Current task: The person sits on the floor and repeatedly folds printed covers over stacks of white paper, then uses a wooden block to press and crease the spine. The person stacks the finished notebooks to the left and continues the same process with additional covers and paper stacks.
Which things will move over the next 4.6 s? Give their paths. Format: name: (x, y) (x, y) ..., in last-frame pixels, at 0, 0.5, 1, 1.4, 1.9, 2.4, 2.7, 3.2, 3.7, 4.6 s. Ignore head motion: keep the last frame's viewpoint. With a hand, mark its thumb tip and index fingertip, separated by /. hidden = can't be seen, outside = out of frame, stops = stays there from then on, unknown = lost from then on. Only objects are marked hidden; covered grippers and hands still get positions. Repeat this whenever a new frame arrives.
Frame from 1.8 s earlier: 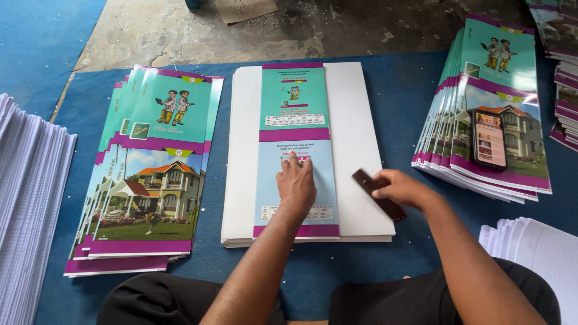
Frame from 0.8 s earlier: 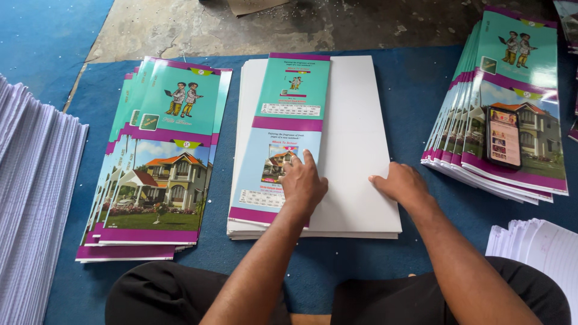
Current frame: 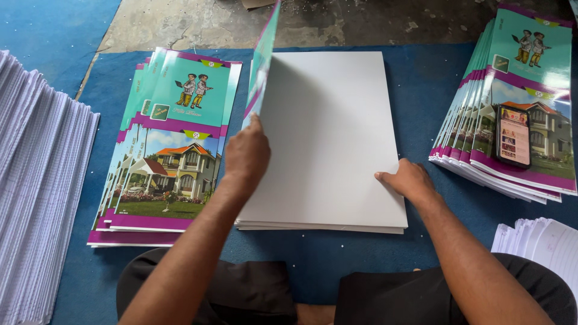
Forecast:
printed notebook cover: (258, 99) (213, 109) (181, 117) (173, 128) stops
printed notebook cover: (323, 135) (323, 135) (323, 135) (323, 135) (320, 133) (324, 132) (330, 131) (335, 132) (334, 132) (326, 116)
left hand: (254, 133)/(251, 113) (186, 125)/(182, 104) (144, 147)/(152, 142) (136, 173)/(135, 148) (156, 168)/(155, 162) (240, 166)/(236, 157) (240, 165)/(234, 160) (262, 177)/(254, 161) (272, 179)/(264, 162) (290, 142)/(286, 160)
right hand: (376, 177)/(393, 173) (375, 178)/(393, 175) (374, 178)/(394, 172) (375, 177)/(393, 169) (376, 177)/(397, 170) (389, 159)/(398, 153) (399, 153)/(395, 146) (409, 161)/(415, 143) (402, 136)/(403, 126) (304, 166)/(304, 144)

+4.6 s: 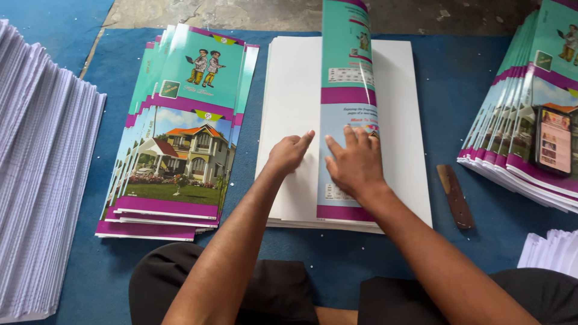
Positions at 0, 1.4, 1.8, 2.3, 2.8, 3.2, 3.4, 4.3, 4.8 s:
printed notebook cover: (349, 107) (331, 118) stops
left hand: (312, 133)/(305, 152) (302, 152)/(283, 141) (300, 152)/(283, 143) (296, 152)/(286, 140) (303, 146)/(305, 142) (313, 163)/(313, 129) (314, 157)/(318, 130) (316, 160)/(319, 127) (317, 161)/(319, 125)
right hand: (327, 159)/(328, 136) (325, 138)/(340, 104) (324, 142)/(339, 108) (323, 143)/(339, 108) (321, 144)/(337, 113) (320, 143)/(334, 115) (319, 144)/(333, 115) (357, 134)/(362, 117) (442, 175)/(447, 171)

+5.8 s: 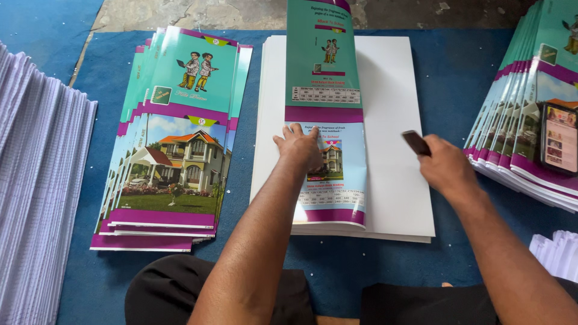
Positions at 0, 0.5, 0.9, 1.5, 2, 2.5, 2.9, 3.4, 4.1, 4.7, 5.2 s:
dark wooden block: (419, 146) (347, 155) (344, 122) (344, 84) (348, 53) (351, 32) (351, 30) (348, 51) (351, 104) (357, 146) (365, 182)
right hand: (421, 154)/(421, 140) (369, 166)/(346, 150) (363, 133)/(347, 120) (356, 100)/(346, 86) (359, 70)/(355, 53) (360, 51)/(364, 33) (360, 41)/(365, 31) (356, 67)/(354, 49) (357, 114)/(348, 97) (364, 155)/(349, 137) (376, 189)/(355, 173)

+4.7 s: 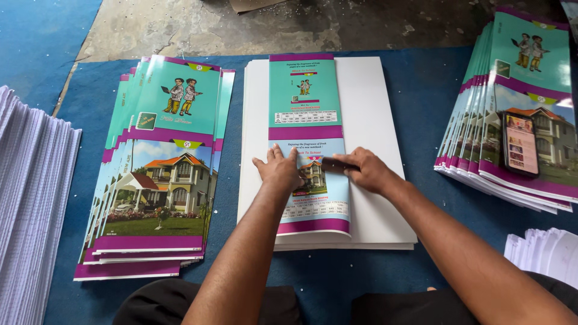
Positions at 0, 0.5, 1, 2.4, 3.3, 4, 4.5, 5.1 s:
dark wooden block: (338, 165) (357, 210) (368, 242) (461, 213) (414, 241) stops
printed notebook cover: (307, 142) (307, 142) (307, 143) (304, 141) (270, 117) (193, 124) (166, 133) (164, 139)
right hand: (346, 173)/(331, 156) (359, 206)/(338, 191) (367, 230)/(342, 223) (417, 183)/(426, 175) (389, 181)/(405, 167) stops

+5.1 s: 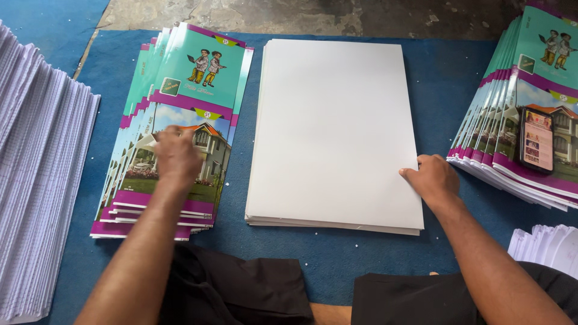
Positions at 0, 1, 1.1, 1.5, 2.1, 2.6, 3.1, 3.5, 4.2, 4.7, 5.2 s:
left hand: (191, 147)/(191, 134) (256, 153)/(250, 153) (256, 153)/(252, 153) (253, 150)/(251, 149) (266, 178)/(262, 177) (263, 175)/(261, 172) (263, 177)/(260, 173) (263, 177)/(260, 174) (266, 172)/(266, 171) stops
right hand: (400, 173)/(418, 166) (412, 159)/(413, 146) (410, 160)/(411, 146) (409, 163)/(409, 151) (404, 166)/(407, 165) (402, 170)/(408, 175) (403, 186)/(409, 199) (407, 185)/(410, 200) (405, 167)/(408, 176) (405, 187)/(412, 201) (406, 192)/(418, 202)

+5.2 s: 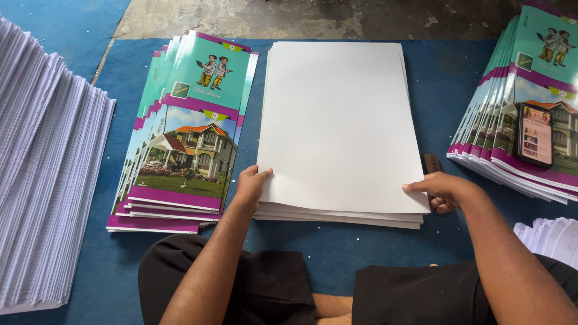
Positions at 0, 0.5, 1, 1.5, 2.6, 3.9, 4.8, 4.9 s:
printed notebook cover: (340, 125) (338, 125) (340, 125) (339, 124) (350, 130) (355, 121) (327, 102) (327, 102)
left hand: (270, 169)/(272, 169) (270, 171)/(271, 169) (270, 171)/(272, 171) (271, 171)/(273, 170) (281, 176)/(278, 175) (287, 163)/(291, 144) (303, 137)/(303, 145) (302, 138)/(302, 145)
right hand: (407, 187)/(418, 197) (408, 192)/(411, 208) (405, 185)/(417, 197) (406, 175)/(398, 183) (429, 165)/(432, 156) (360, 142)/(372, 120) (312, 150)/(313, 132) (318, 136)/(321, 116)

